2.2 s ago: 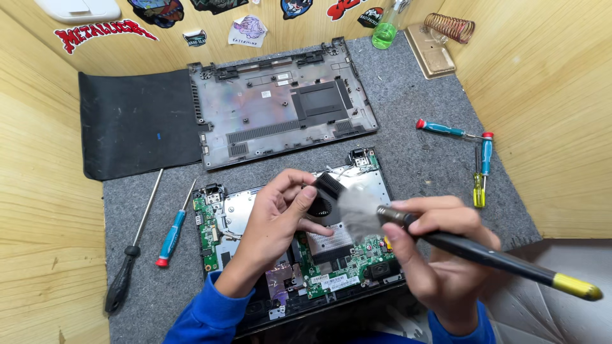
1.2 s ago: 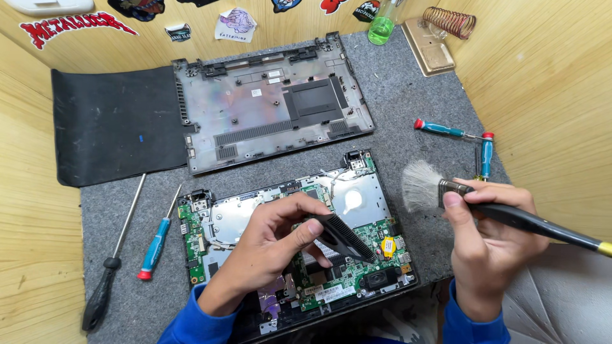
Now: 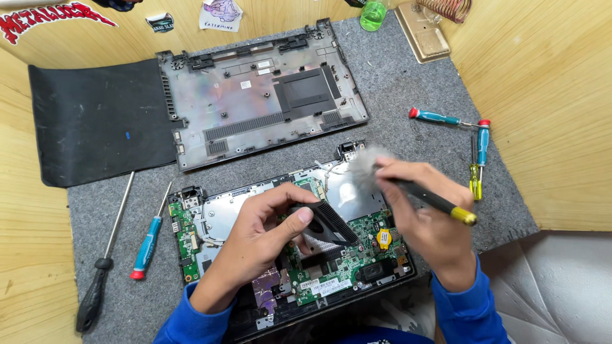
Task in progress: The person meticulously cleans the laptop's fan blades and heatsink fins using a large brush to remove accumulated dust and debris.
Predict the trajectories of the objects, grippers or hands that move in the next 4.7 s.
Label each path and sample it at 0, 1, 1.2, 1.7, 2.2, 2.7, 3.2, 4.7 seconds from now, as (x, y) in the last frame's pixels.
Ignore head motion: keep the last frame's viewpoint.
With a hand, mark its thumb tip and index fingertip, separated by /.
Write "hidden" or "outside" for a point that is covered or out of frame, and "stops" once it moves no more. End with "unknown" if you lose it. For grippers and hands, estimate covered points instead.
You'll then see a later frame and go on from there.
large black-handled brush with yellow tip: (411, 188) (417, 147) (388, 158) (400, 141) (392, 145) (362, 140) (376, 134) (343, 162)
laptop cooling fan with heatsink fins: (325, 226) (321, 225) (319, 225) (320, 223) (320, 222) (318, 225) (320, 227) (317, 236)
right hand: (379, 181)/(379, 175) (398, 155)/(396, 149) (365, 174)/(366, 161) (387, 162)/(387, 148) (381, 167)/(377, 157) (351, 152)/(351, 142) (357, 147)/(355, 135) (317, 158)/(315, 153)

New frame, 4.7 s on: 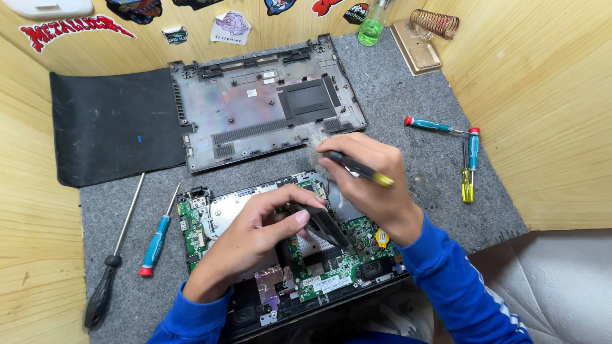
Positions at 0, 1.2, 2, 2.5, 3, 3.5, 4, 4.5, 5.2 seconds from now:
large black-handled brush with yellow tip: (344, 161) (343, 242) (333, 200) (335, 256) (359, 193) (449, 207) (464, 196) (384, 167) (406, 204)
laptop cooling fan with heatsink fins: (320, 227) (285, 207) (282, 208) (300, 197) (309, 214) (303, 211) (307, 221) (320, 227) (325, 203)
left hand: (309, 214)/(324, 210) (279, 194)/(292, 182) (261, 169)/(296, 162) (259, 173)/(302, 173) (275, 185)/(314, 180) (290, 201)/(314, 184) (283, 236)/(327, 214) (294, 243)/(322, 214) (335, 248)/(316, 162)
right hand: (320, 157)/(319, 152) (302, 241)/(295, 221) (295, 189)/(298, 171) (305, 234)/(285, 230) (331, 161)/(328, 151) (397, 185)/(409, 169) (401, 183)/(420, 170) (376, 166)/(373, 156) (361, 210)/(361, 198)

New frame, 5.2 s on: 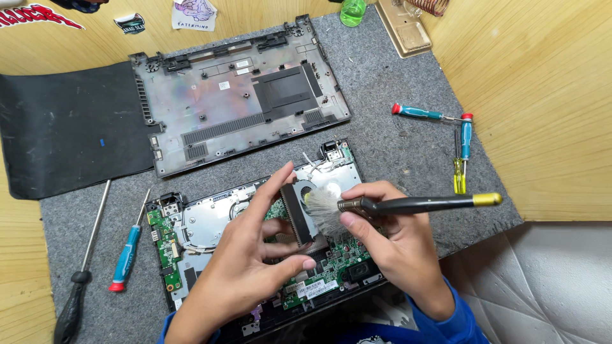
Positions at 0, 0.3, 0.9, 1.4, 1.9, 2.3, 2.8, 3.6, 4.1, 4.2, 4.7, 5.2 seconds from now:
large black-handled brush with yellow tip: (392, 206) (437, 184) (442, 189) (434, 214) (429, 152) (440, 130) (451, 131) (384, 155) (397, 150) (391, 146) (362, 173) (338, 191)
laptop cooling fan with heatsink fins: (302, 210) (333, 214) (340, 192) (329, 197) (312, 201) (314, 201) (323, 216) (307, 191) (311, 187) (301, 182) (299, 174) (305, 181)
left hand: (314, 259)/(292, 164) (338, 246)/(336, 180) (355, 216)/(347, 163) (353, 241)/(341, 172) (333, 224)/(310, 170) (336, 225)/(313, 168) (346, 243)/(326, 185) (330, 207)/(308, 158) (302, 184)/(308, 166) (293, 177)/(295, 162) (294, 173)/(302, 138) (289, 172)/(300, 139)
right hand: (344, 214)/(344, 200) (393, 195)/(394, 173) (389, 175)/(401, 161) (370, 214)/(373, 198) (340, 175)/(363, 164) (363, 154)/(386, 144) (374, 126)/(393, 125) (328, 173)/(335, 160) (348, 151)/(340, 136) (357, 143)/(337, 126) (316, 179)/(314, 166) (326, 197)/(299, 180)

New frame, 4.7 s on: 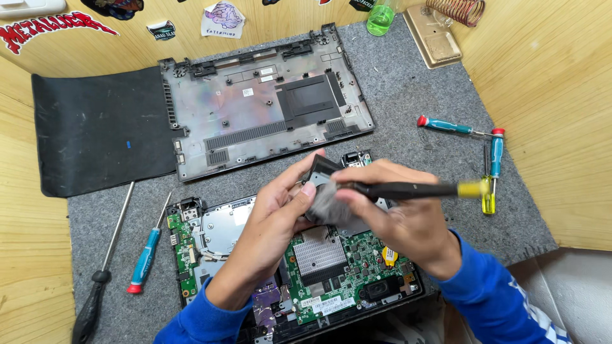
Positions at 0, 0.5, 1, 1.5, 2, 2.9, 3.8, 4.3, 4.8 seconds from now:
large black-handled brush with yellow tip: (387, 190) (360, 207) (365, 193) (378, 191) (395, 189) (363, 200) (374, 195) (371, 188) (380, 194)
laptop cooling fan with heatsink fins: (320, 186) (326, 194) (320, 192) (321, 197) (318, 192) (315, 191) (316, 200) (313, 199) (321, 195)
left hand: (316, 186)/(324, 150) (310, 185)/(322, 151) (326, 232)/(314, 158) (327, 238)/(317, 162) (327, 233)/(310, 154) (321, 231)/(308, 153) (326, 243)/(310, 156) (324, 240)/(310, 162) (328, 236)/(313, 149)
right hand: (339, 194)/(337, 180) (347, 212)/(321, 194) (345, 211)/(336, 201) (352, 206)/(338, 187) (361, 207)/(336, 185) (335, 206)/(324, 197) (347, 207)/(323, 186) (345, 206)/(335, 202) (353, 207)/(329, 200)

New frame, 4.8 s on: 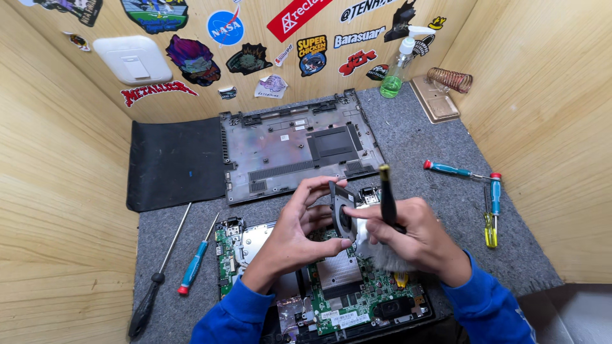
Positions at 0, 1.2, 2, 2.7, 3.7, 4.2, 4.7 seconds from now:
large black-handled brush with yellow tip: (388, 212) (394, 211) (410, 209) (421, 202) (425, 186) (429, 209) (417, 216)
laptop cooling fan with heatsink fins: (342, 214) (342, 214) (347, 212) (354, 221) (344, 212) (347, 218) (341, 219)
left hand: (348, 246)/(337, 179) (346, 245)/(335, 180) (352, 244)/(338, 179) (361, 257)/(354, 191) (362, 237)/(335, 177) (352, 245)/(344, 189) (368, 248)/(353, 190)
right hand: (367, 221)/(349, 217) (379, 217)/(359, 228) (395, 209)/(363, 234) (368, 217)/(367, 201) (400, 197)/(381, 203) (383, 225)/(385, 206) (370, 225)/(369, 207)

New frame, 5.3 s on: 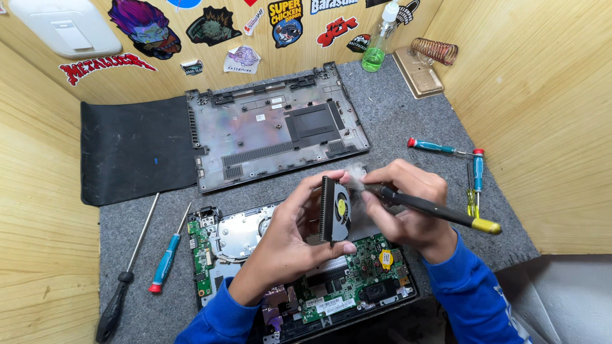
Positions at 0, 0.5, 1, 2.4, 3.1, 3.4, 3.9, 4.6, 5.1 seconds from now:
large black-handled brush with yellow tip: (411, 202) (429, 194) (438, 180) (423, 167) (423, 185) (426, 183) (398, 190) (440, 161) (421, 174)
left hand: (354, 250)/(342, 176) (345, 232)/(333, 167) (330, 231)/(331, 171) (349, 228)/(327, 174) (358, 236)/(332, 182) (359, 232)/(328, 176) (349, 232)/(331, 179) (345, 236)/(326, 183) (344, 233)/(325, 184)
right hand: (366, 192)/(366, 184) (388, 213)/(384, 194) (385, 191)/(406, 175) (372, 175)/(394, 155) (370, 190)/(392, 175) (379, 169)/(404, 160) (358, 215)/(371, 191) (404, 174)/(423, 155) (389, 186)/(400, 171)

